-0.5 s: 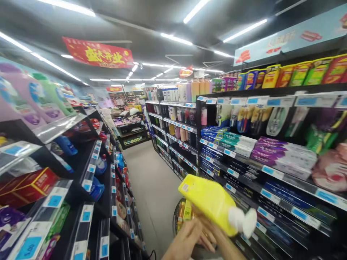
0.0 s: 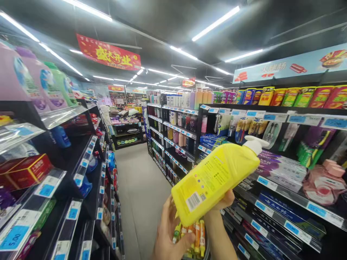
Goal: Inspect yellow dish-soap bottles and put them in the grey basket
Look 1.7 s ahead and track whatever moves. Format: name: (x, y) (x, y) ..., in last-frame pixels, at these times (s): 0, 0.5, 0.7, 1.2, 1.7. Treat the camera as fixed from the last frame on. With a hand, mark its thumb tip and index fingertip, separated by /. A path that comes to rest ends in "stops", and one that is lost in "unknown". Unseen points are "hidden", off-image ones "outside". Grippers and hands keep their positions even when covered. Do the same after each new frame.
yellow AXE dish-soap pump bottle: (215, 180) (205, 200) (206, 198) stops
left hand: (190, 228)/(178, 193) (199, 226)/(190, 204) (201, 228)/(193, 205) (204, 238)/(192, 205) (205, 237)/(193, 205)
right hand: (231, 188)/(204, 161) (196, 183)/(187, 178) (202, 177)/(187, 174) (202, 175)/(192, 170) (208, 172)/(194, 170)

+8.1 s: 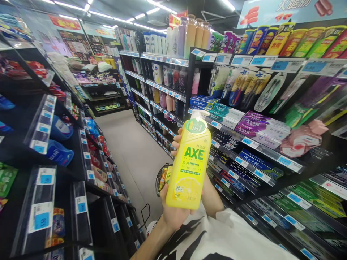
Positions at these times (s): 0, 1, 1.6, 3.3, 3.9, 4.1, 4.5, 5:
left hand: (167, 181)/(190, 176) (173, 193)/(191, 179) (187, 186)/(165, 172) unknown

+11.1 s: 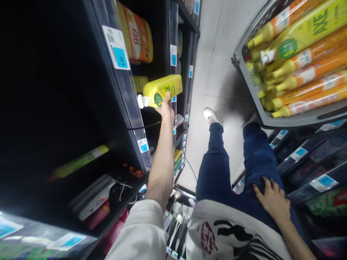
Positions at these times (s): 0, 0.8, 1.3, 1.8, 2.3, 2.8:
yellow AXE dish-soap pump bottle: (161, 90) (146, 83) (145, 86) stops
left hand: (168, 93)/(157, 91) (145, 80)/(141, 80) (144, 89)/(151, 89) (177, 102)/(168, 99) (287, 142)/(295, 140) (291, 72)/(288, 51)
right hand: (256, 182)/(264, 177) (256, 179)/(263, 175) (255, 176)/(263, 172) (254, 176)/(264, 171) (252, 164)/(272, 159) (264, 159)/(279, 157)

